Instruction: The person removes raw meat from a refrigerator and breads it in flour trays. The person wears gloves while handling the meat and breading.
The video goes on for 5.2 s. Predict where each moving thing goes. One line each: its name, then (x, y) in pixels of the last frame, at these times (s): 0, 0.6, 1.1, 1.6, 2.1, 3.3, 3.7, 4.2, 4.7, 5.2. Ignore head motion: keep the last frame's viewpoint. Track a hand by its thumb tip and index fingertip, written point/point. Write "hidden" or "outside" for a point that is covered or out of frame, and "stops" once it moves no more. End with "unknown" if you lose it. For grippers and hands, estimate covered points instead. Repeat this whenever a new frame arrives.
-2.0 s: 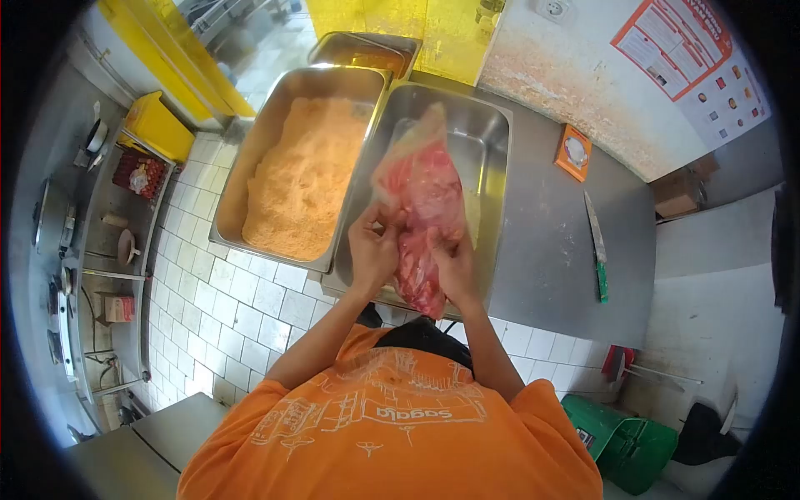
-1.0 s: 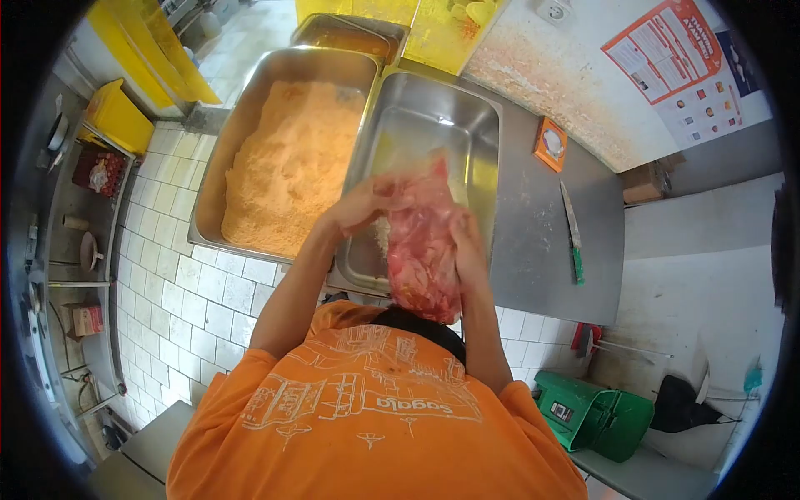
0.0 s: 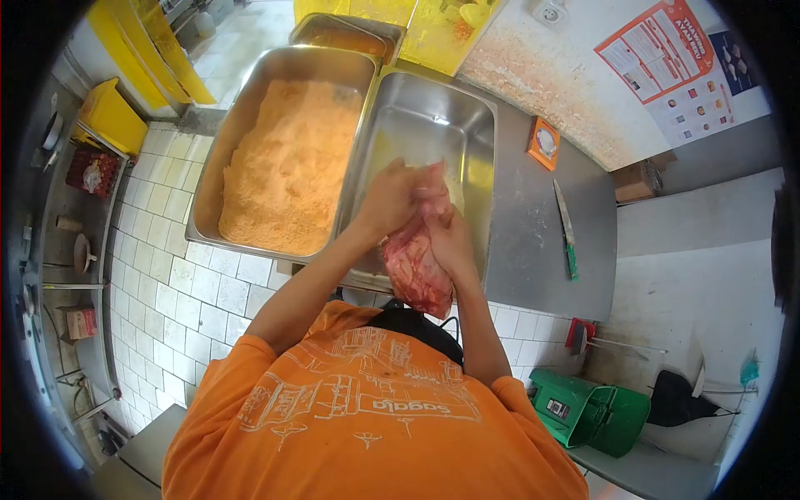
clear plastic bag of raw meat: (419, 252) (411, 241) (416, 249) (415, 233) (421, 219) (457, 206) (431, 174) (420, 177) (414, 163) (406, 172)
raw meat pieces: (418, 265) (411, 256) (416, 258) (417, 248) (416, 226) (437, 216) (428, 195) (422, 186) (417, 170) (410, 179)
left hand: (421, 198)/(433, 174) (419, 192)/(419, 181) (420, 192)/(430, 191) (410, 214)/(421, 220) (410, 221)/(393, 216) (503, 144)/(461, 158) (434, 84)/(447, 112) (420, 145)/(412, 133) (424, 197)/(419, 173) (427, 207)/(420, 192)
right hand: (430, 207)/(432, 207) (420, 202)/(423, 206) (424, 206)/(427, 214) (437, 193)/(423, 199) (408, 240)/(439, 210) (500, 179)/(484, 170) (471, 188)/(441, 177) (469, 182)/(445, 168) (464, 189)/(450, 175) (422, 209)/(455, 196)

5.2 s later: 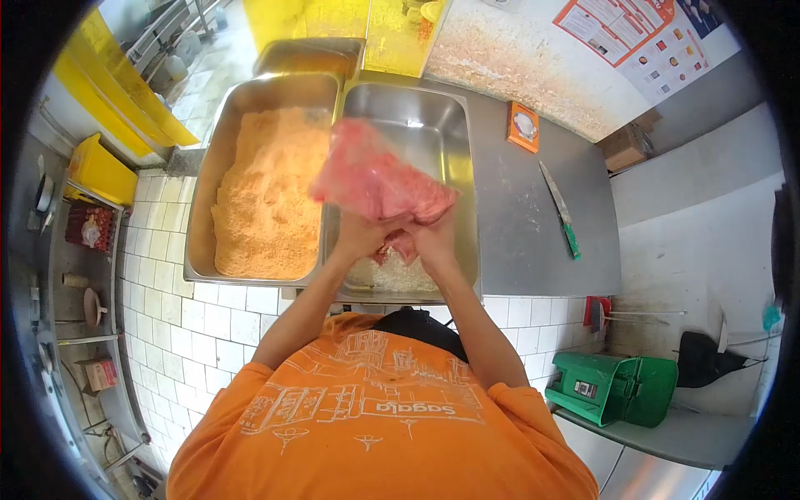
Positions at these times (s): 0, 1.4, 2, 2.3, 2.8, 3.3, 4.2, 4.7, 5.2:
clear plastic bag of raw meat: (379, 181) (406, 227) (401, 233) (391, 237) (410, 221) (439, 227) (380, 183) (421, 203) (426, 230)
raw meat pieces: (384, 187) (409, 222) (410, 224) (407, 219) (413, 223) (439, 220) (407, 209) (421, 215) (426, 235)
left hand: (404, 212)/(396, 199) (409, 219)/(406, 193) (392, 218)/(401, 200) (386, 230)/(396, 214) (413, 240)/(406, 178) (437, 273)/(437, 264) (387, 179)/(374, 163) (424, 238)/(423, 188) (425, 252)/(443, 202)
right hand: (401, 215)/(433, 196) (420, 216)/(428, 194) (446, 222)/(471, 214) (425, 234)/(453, 224) (428, 234)/(435, 199) (459, 201)/(466, 197) (412, 231)/(435, 201) (433, 223)/(438, 200) (423, 231)/(423, 213)

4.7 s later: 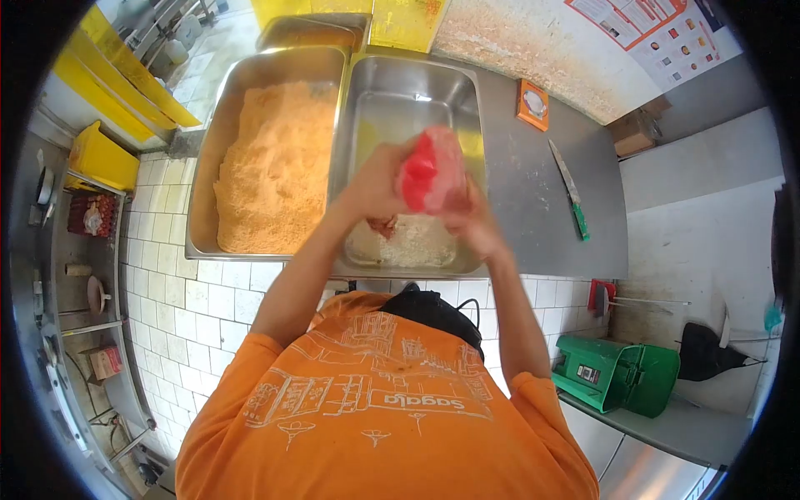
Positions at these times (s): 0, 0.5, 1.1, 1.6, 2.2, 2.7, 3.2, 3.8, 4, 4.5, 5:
clear plastic bag of raw meat: (432, 172) (438, 201) (409, 188) (386, 188) (379, 184) (390, 179) (434, 213) (402, 170) (412, 169) (412, 184) (407, 173)
raw meat pieces: (432, 185) (437, 206) (424, 202) (401, 200) (411, 211) (412, 204) (430, 203) (430, 191) (436, 191) (421, 198) (411, 191)
left hand: (436, 208)/(436, 157) (437, 223)/(456, 172) (401, 189)/(403, 173) (373, 184)/(376, 173) (352, 183)/(389, 165) (393, 170)/(401, 159) (438, 197)/(442, 178) (342, 133)/(379, 108) (345, 131)/(370, 112) (374, 122)/(385, 137) (389, 86)/(393, 102)
right hand: (445, 194)/(450, 171) (434, 203)/(434, 184) (454, 194)/(453, 178) (424, 215)/(440, 217) (446, 198)/(441, 183) (427, 202)/(443, 180) (434, 175)/(435, 167) (481, 164)/(473, 151) (484, 167)/(478, 160) (472, 191)/(472, 184) (444, 199)/(433, 189)

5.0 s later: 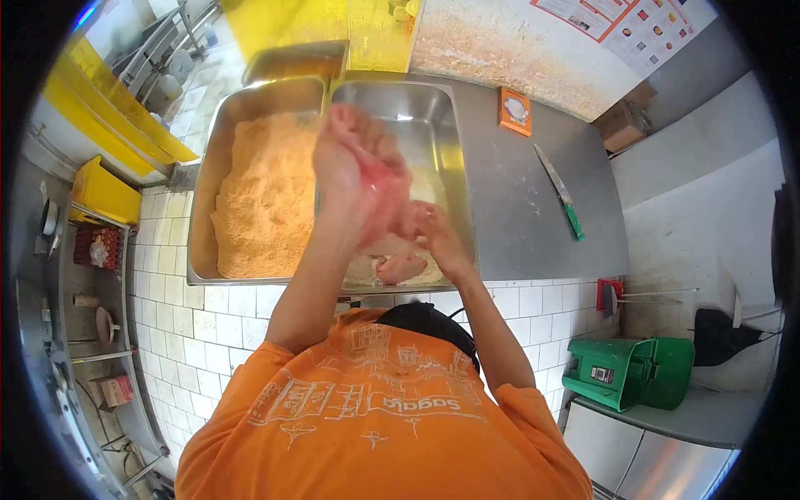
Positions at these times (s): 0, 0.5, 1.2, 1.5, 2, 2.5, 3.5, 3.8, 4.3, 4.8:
clear plastic bag of raw meat: (379, 190) (382, 179) (408, 169) (363, 173) (405, 203) (363, 210) (370, 175) (425, 235) (363, 174) (360, 155)
raw meat pieces: (384, 206) (393, 203) (405, 189) (373, 186) (404, 212) (371, 223) (379, 188) (414, 226) (380, 192) (370, 168)
left hand: (348, 111)/(350, 126) (369, 168)/(382, 163) (406, 220)/(390, 185) (371, 220)/(364, 184) (390, 245)/(393, 218) (339, 197)/(356, 177) (366, 170)/(364, 162) (419, 231)/(425, 212) (337, 150)/(351, 142) (355, 156)/(357, 143)
right hand: (421, 212)/(413, 203) (451, 208)/(424, 197) (423, 198)/(426, 186) (410, 214)/(402, 200) (407, 224)/(405, 218) (409, 221)/(418, 225) (409, 203)/(420, 193) (404, 188)/(422, 173) (420, 197)/(409, 184) (401, 200)/(392, 192)

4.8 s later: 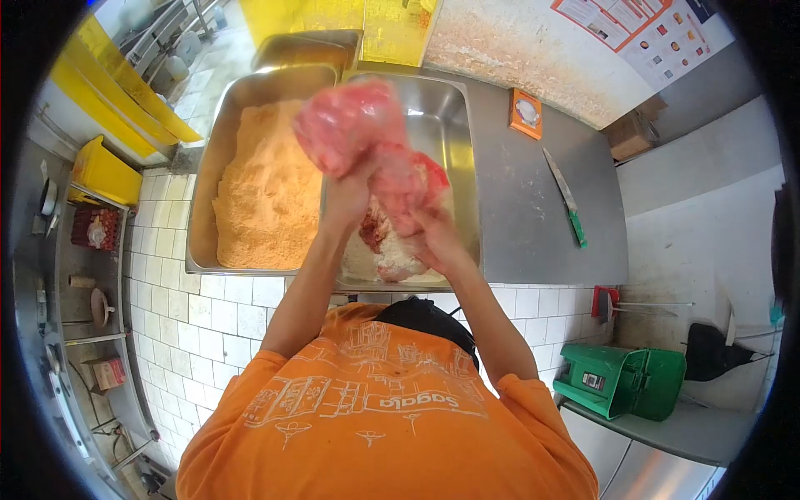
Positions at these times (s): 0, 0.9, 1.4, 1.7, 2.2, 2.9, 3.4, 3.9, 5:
clear plastic bag of raw meat: (372, 150) (385, 167) (385, 161) (392, 174) (388, 185) (397, 197) (394, 175) (377, 159) (299, 285)
raw meat pieces: (381, 162) (387, 171) (390, 170) (404, 193) (404, 201) (402, 233) stops
left hand: (368, 150)/(370, 137) (384, 176)/(376, 154) (326, 130)/(344, 119) (335, 129)/(356, 134) (302, 99)/(333, 119) (313, 123)/(323, 155) (313, 91)/(309, 116) (234, 109)/(260, 109) (340, 413)/(338, 416)
right hand: (412, 199)/(403, 190) (436, 208)/(448, 181) (428, 220)/(442, 197) (423, 234)/(435, 209) (452, 201)/(444, 186) (496, 199)/(492, 198) (473, 174)/(468, 181) (476, 179)/(472, 187) (354, 345)/(343, 327)

